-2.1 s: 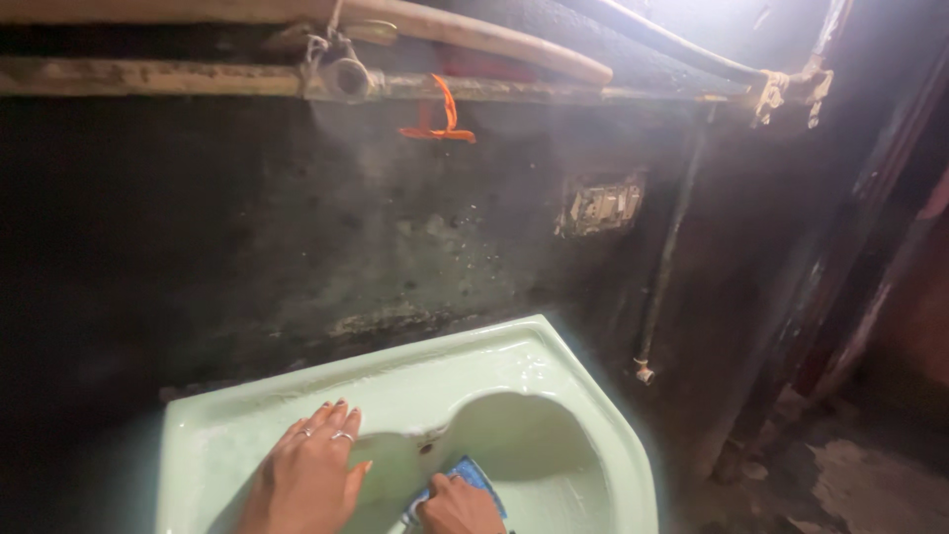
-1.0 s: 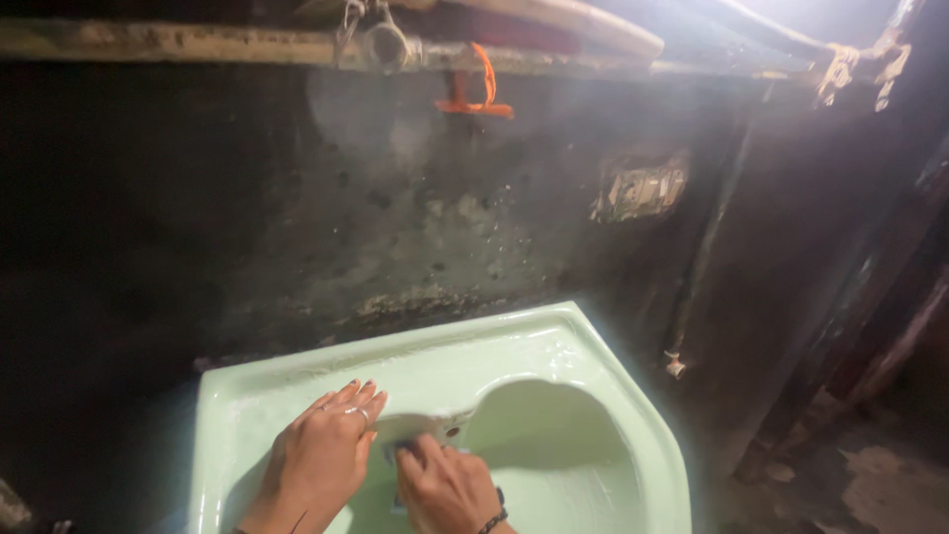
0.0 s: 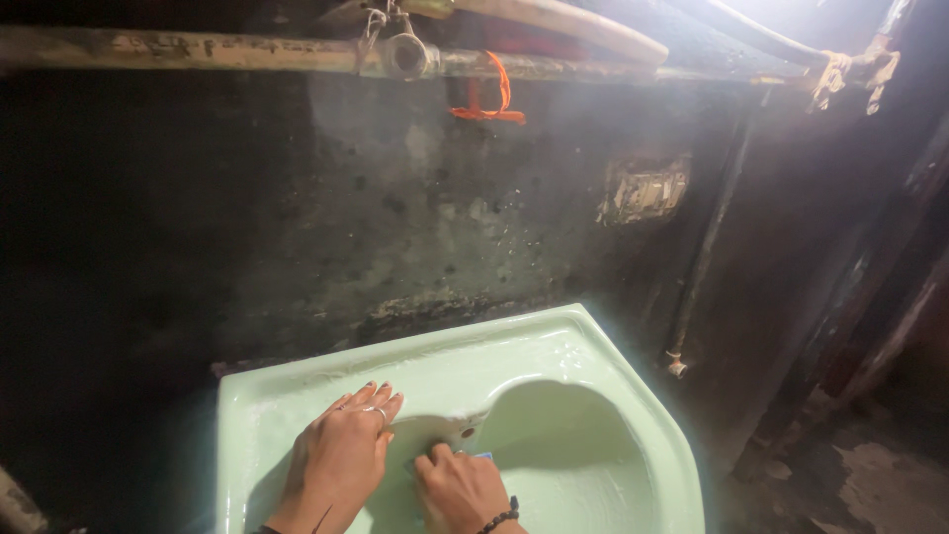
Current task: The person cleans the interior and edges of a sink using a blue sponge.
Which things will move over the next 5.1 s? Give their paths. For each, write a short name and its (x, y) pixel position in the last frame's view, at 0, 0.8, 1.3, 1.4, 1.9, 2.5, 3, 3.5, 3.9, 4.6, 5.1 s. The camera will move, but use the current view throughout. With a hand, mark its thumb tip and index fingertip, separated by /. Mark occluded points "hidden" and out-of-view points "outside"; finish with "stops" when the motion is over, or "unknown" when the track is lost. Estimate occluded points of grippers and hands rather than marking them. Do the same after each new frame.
blue sponge: (449, 469) (459, 459) (465, 461) (463, 460) (472, 465) (450, 471) (469, 475) (464, 476) (474, 496) (464, 495) (428, 467)
left hand: (383, 435)/(400, 395) (375, 508)/(397, 402) (378, 510)/(401, 404) (379, 505)/(403, 401) (357, 476)/(405, 395) (358, 478)/(401, 396) (363, 482)/(403, 398) (450, 510)/(474, 479) outside/(482, 500) (439, 513)/(464, 489) (398, 502)/(408, 476)
right hand: (426, 482)/(432, 475) (412, 474)/(419, 465) (417, 479)/(420, 463) (417, 488)/(420, 468) (423, 486)/(425, 476) (432, 511)/(429, 494) (450, 530)/(438, 487) outside/(503, 491) outside/(503, 499) outside/(518, 511) outside/(509, 512)

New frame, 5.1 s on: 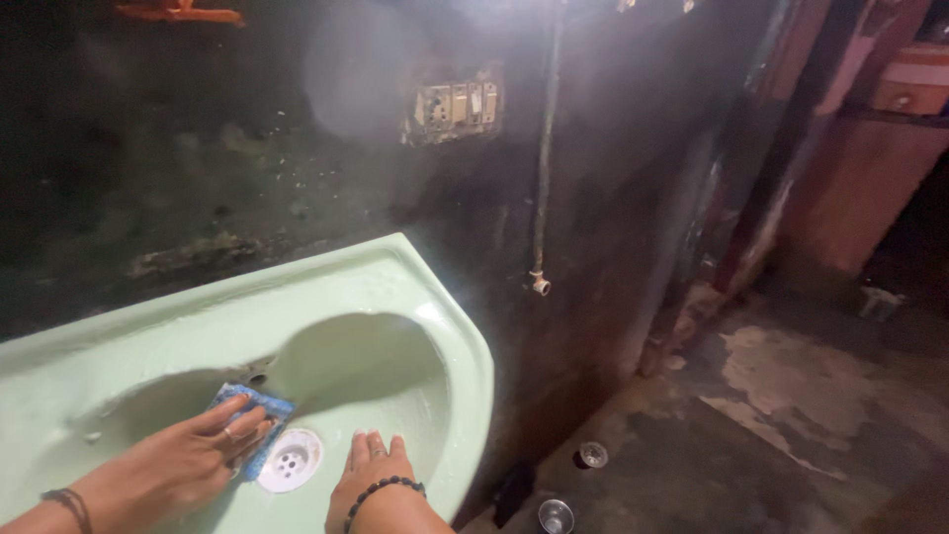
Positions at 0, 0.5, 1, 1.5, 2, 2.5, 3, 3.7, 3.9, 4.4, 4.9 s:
blue sponge: (249, 426) (205, 415) (257, 404) (274, 409) (292, 402) (294, 399) (287, 407) (285, 406) (263, 415) (271, 418) (299, 444)
left hand: (209, 468)/(226, 439) (175, 455)/(214, 425) (216, 448)/(245, 408) (246, 451)/(283, 406) (267, 447)/(300, 405) (279, 443)/(307, 404) (276, 448)/(301, 405) (279, 446)/(288, 412) (256, 460)/(281, 417) (273, 456)/(289, 416) (292, 468)/(325, 436)
right hand: (344, 519)/(357, 451) (344, 512)/(351, 450) (341, 518)/(353, 446) (344, 511)/(354, 449) (344, 516)/(353, 449) (331, 522)/(358, 446) stops

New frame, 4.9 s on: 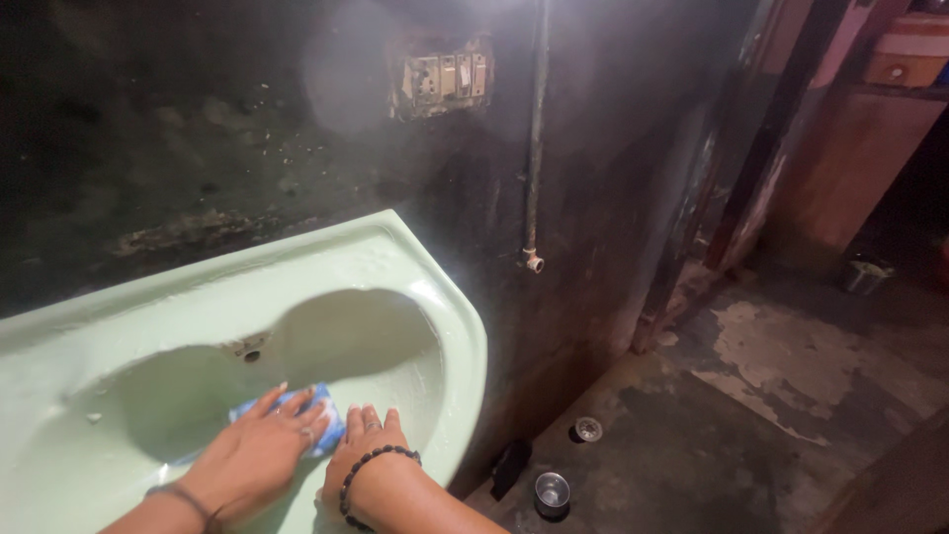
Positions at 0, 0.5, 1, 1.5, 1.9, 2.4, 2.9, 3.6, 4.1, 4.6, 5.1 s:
blue sponge: (295, 421) (299, 439) (303, 435) (307, 432) (310, 418) (313, 410) (310, 421) (307, 417) (307, 412) stops
left hand: (288, 444)/(321, 414) (281, 463)/(323, 430) (287, 465)/(322, 431) (286, 466)/(322, 426) (297, 456)/(325, 415) (303, 435)/(326, 402) (301, 443)/(317, 411) (300, 447)/(321, 410) (293, 442)/(319, 403) stops

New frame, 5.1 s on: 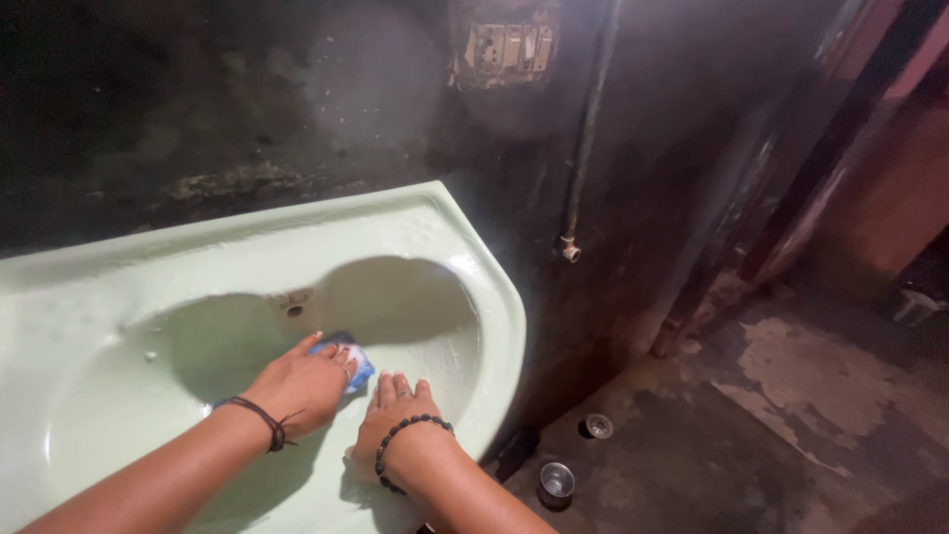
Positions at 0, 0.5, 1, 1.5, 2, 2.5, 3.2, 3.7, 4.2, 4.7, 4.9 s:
blue sponge: (341, 365) (340, 364) (342, 367) (344, 371) (343, 369) (348, 373) (348, 383) (344, 376) (348, 367) (343, 365) (343, 374)
left hand: (322, 390)/(349, 362) (321, 389)/(349, 361) (322, 390)/(356, 366) (325, 397)/(358, 364) (326, 399)/(359, 362) (326, 409)/(364, 365) (324, 419)/(362, 379) (324, 409)/(360, 374) (327, 400)/(362, 365) (325, 394)/(363, 358) (321, 403)/(361, 367)

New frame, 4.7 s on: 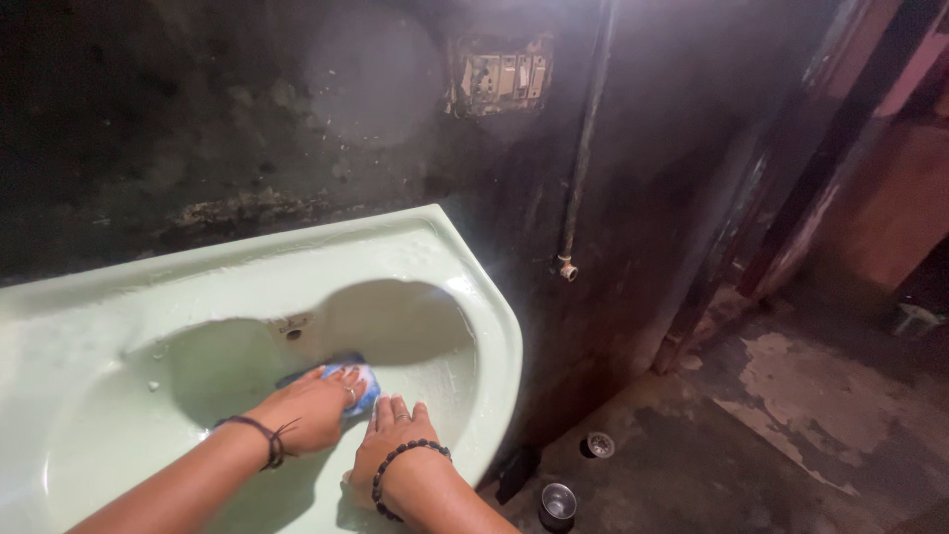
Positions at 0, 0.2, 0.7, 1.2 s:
left hand: (324, 419)/(362, 382) (320, 428)/(360, 391) (327, 446)/(361, 403) (329, 447)/(363, 399)

